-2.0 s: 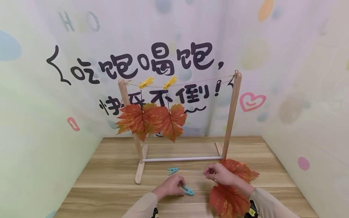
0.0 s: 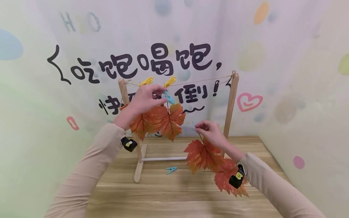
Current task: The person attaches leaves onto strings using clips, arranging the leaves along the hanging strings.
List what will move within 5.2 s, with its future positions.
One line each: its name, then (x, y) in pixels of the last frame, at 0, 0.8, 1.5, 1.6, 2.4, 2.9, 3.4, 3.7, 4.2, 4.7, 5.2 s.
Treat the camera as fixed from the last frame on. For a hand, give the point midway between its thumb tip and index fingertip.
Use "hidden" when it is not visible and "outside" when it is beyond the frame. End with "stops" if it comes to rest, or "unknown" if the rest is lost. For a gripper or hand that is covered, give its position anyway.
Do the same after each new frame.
red-orange maple leaf: (204, 155) (196, 131) (193, 122) (193, 122) (191, 119) stops
light blue clothespin: (169, 98) (173, 72) (180, 73) (180, 73) (182, 77) (181, 76) (182, 79) stops
left hand: (166, 96) (171, 70) (177, 70) (178, 71) (178, 74) (177, 73) (178, 74) (179, 75) (180, 76) (180, 75) (172, 63)
right hand: (195, 129) (192, 104) (190, 92) (189, 91) (188, 88) (188, 89) (187, 89) (187, 89) stops

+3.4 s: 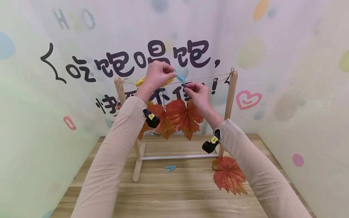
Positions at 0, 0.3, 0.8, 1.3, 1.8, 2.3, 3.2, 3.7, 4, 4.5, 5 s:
left hand: (175, 72) (176, 73) (177, 74) (178, 73) (169, 61) (169, 75) (166, 114) (164, 133) (165, 141) (167, 155) (166, 163)
right hand: (185, 87) (185, 87) (185, 88) (185, 88) (187, 89) (194, 98) (197, 132) (201, 150) (201, 156) (204, 164) (203, 168)

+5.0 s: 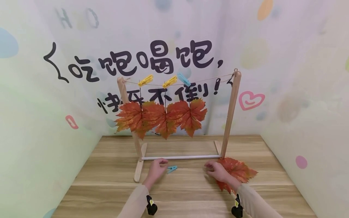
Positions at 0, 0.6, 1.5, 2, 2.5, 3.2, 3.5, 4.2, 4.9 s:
red-orange maple leaf: (236, 173) (235, 173) (230, 180) (228, 185) (227, 192) (228, 191) (229, 189) (231, 179) (227, 165)
light blue clothespin: (172, 169) (172, 169) (172, 169) (171, 170) (171, 176) (175, 163) (174, 155) (178, 133) (180, 95)
left hand: (168, 164) (167, 167) (168, 171) (167, 172) (167, 176) (171, 163) (171, 153) (173, 133) (175, 95)
right hand: (205, 169) (202, 170) (202, 166) (201, 165) (203, 161) (206, 156) (207, 152) (212, 144) (210, 132)

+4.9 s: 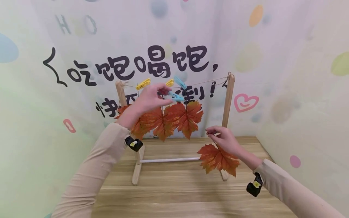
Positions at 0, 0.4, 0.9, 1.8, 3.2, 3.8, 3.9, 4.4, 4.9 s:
red-orange maple leaf: (219, 159) (212, 152) (208, 139) (208, 120) (206, 116) stops
light blue clothespin: (176, 97) (177, 86) (179, 76) (192, 72) (198, 76) (200, 78) stops
left hand: (172, 97) (170, 86) (174, 74) (189, 69) (194, 72) (196, 73) stops
right hand: (206, 133) (203, 126) (203, 111) (205, 89) stops

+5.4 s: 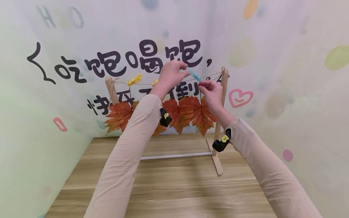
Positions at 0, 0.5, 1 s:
left hand: (189, 70) (180, 66) (169, 74)
right hand: (199, 84) (202, 87) (206, 97)

